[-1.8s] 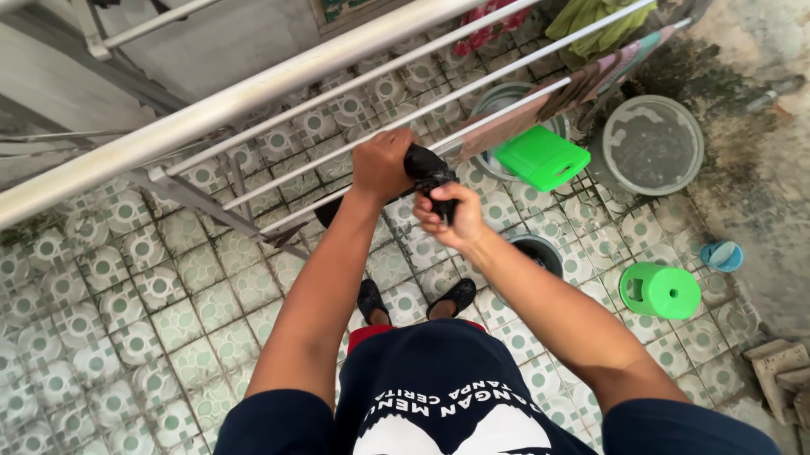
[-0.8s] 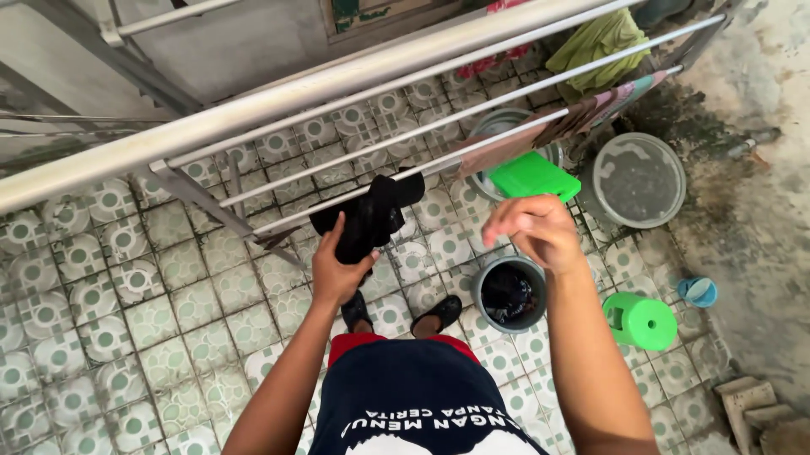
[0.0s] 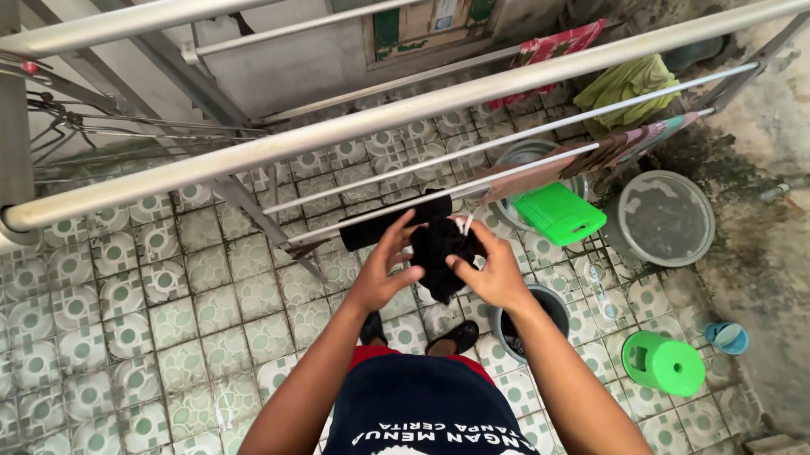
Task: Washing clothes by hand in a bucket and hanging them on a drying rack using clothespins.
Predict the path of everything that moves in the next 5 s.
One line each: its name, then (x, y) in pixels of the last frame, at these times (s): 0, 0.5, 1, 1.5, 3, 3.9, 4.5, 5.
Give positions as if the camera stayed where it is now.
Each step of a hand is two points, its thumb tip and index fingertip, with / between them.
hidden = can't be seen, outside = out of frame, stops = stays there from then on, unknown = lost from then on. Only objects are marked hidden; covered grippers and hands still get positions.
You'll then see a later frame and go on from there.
black drawstring shorts: (440, 255) (451, 238) (456, 240) (423, 225) (452, 198) (440, 48) (425, 10) (415, 7)
left hand: (421, 272)/(416, 221) (442, 231)/(441, 225) (427, 220)/(436, 211) (344, 185)/(353, 178) (363, 161)/(331, 142) outside outside outside
right hand: (452, 257)/(456, 216) (476, 249)/(487, 209) (517, 248)/(524, 194) (569, 254)/(566, 235) (672, 135)/(660, 116) outside outside outside

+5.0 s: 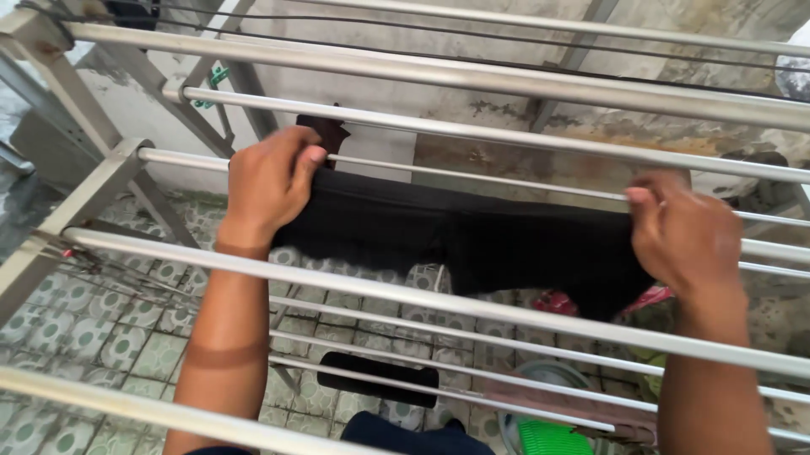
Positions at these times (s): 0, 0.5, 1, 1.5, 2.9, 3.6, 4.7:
black drawstring shorts: (462, 238) (435, 240) (391, 218) (365, 213) (336, 246) stops
left hand: (318, 149)/(307, 149) (313, 182)/(284, 151) (257, 141)/(242, 148) (204, 113)/(207, 126) (423, 338)/(419, 303) outside (562, 300)/(568, 292)
right hand: (634, 202)/(644, 207) (562, 222)/(598, 218) (511, 205)/(534, 220) (479, 210)/(508, 208) (596, 386)/(610, 368) outside (628, 325)/(611, 300)

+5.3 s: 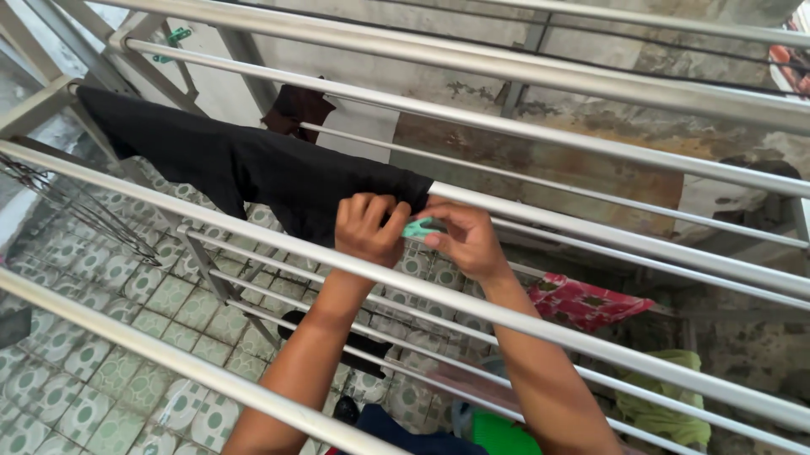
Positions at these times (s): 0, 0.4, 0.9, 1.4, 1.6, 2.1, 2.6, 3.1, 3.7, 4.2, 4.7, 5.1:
mint green clothespin: (420, 229) (429, 244) (432, 209) (505, 237) (505, 237) hidden hidden hidden hidden hidden hidden hidden
left hand: (403, 221)/(404, 204) (404, 212)/(404, 205) (416, 218)/(412, 228) (429, 389)/(438, 366) outside/(464, 443) outside outside outside outside outside outside outside
right hand: (428, 240)/(420, 221) (435, 259)/(430, 238) (435, 225)/(442, 221) (499, 384)/(508, 371) outside outside outside outside outside outside outside unknown

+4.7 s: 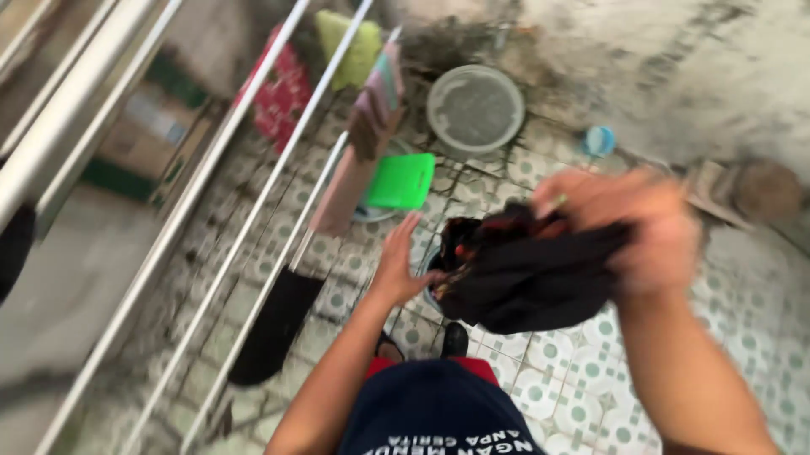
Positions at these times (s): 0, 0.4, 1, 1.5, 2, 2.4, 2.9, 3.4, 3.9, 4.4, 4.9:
black shirt with orange batik pattern: (525, 272) (597, 254) (445, 277) (292, 426) outside outside outside outside outside outside outside
left hand: (436, 270)/(421, 218) (436, 282)/(418, 243) outside/(251, 409) outside outside outside outside outside outside outside outside
right hand: (610, 257)/(588, 225) (711, 262)/(667, 235) (533, 145)/(536, 148) (282, 372)/(263, 365) outside outside outside outside outside outside outside

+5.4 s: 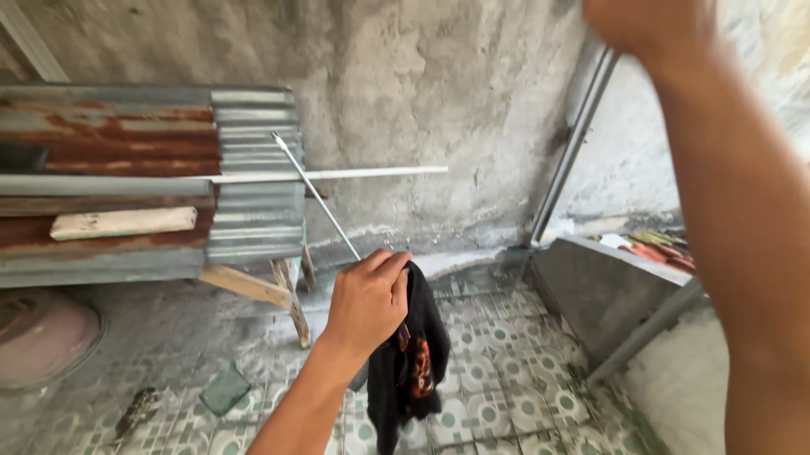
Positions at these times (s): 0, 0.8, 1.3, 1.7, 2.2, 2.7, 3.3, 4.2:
black shirt with orange batik pattern: (408, 354) (405, 317) (409, 295) (426, 291) (403, 309) (383, 304) (379, 309) (530, 308)
wire clothes hanger: hidden hidden (549, 205) (582, 194) (518, 229) (436, 169) (373, 221) (543, 235)
left hand: (404, 271)/(410, 258) (382, 249)/(388, 237) (390, 174)/(388, 167) (398, 184)/(395, 180) (424, 224)/(399, 191) (377, 198)/(350, 216) (299, 235)/(282, 249) (483, 276)/(470, 254)

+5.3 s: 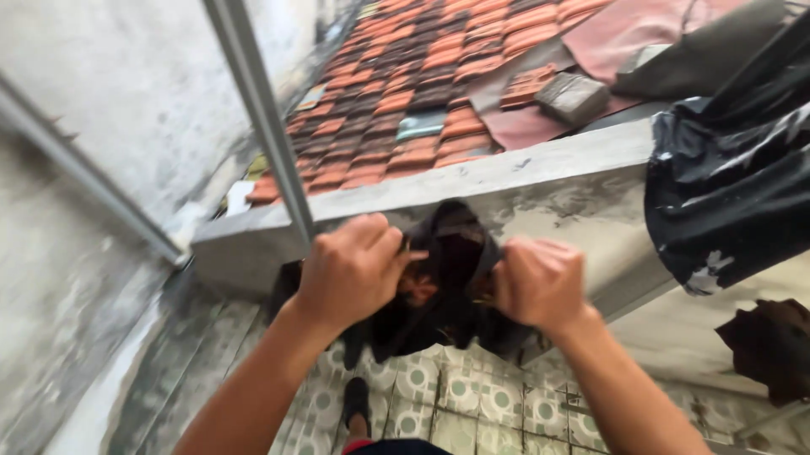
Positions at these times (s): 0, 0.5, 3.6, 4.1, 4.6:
black shirt with orange batik pattern: (437, 291) (588, 265) outside outside outside
left hand: (407, 250)/(383, 241) (542, 193)/(532, 173) outside outside outside
right hand: (504, 255)/(517, 263) (716, 215)/(727, 231) unknown

